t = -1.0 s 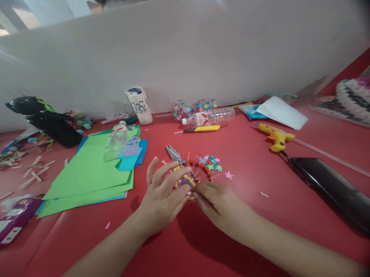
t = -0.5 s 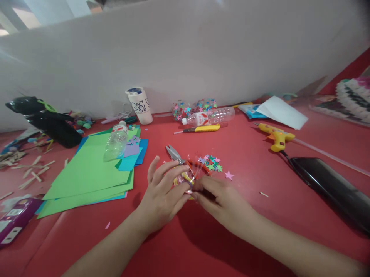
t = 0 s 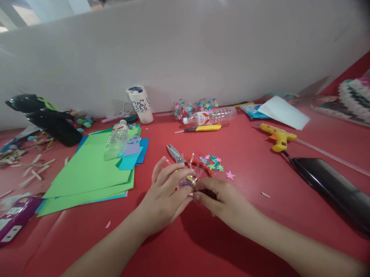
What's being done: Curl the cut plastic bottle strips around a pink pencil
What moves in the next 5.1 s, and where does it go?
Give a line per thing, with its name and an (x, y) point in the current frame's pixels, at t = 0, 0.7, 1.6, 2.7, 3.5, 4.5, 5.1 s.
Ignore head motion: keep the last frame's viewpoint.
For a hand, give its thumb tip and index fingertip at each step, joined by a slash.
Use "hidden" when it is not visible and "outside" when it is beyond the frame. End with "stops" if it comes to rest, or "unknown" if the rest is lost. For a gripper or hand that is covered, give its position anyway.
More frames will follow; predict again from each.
left hand: (190, 194)/(193, 191) (187, 191)/(192, 191) (189, 189)/(192, 187) (188, 192)/(193, 192) (189, 193)/(192, 191) (188, 190)/(192, 189) (188, 196)/(200, 198)
right hand: (197, 192)/(195, 200) (198, 194)/(192, 198) (199, 191)/(196, 198) (196, 193)/(191, 197) (197, 193)/(191, 197) (194, 194)/(192, 199) (194, 196)/(195, 207)

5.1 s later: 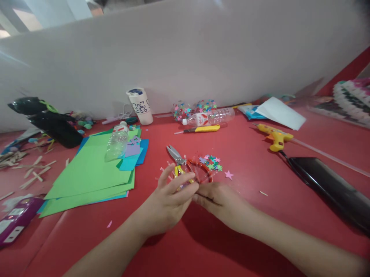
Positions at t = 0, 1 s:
left hand: (188, 195)/(200, 196) (174, 189)/(188, 178)
right hand: (193, 195)/(195, 206) (208, 177)/(197, 174)

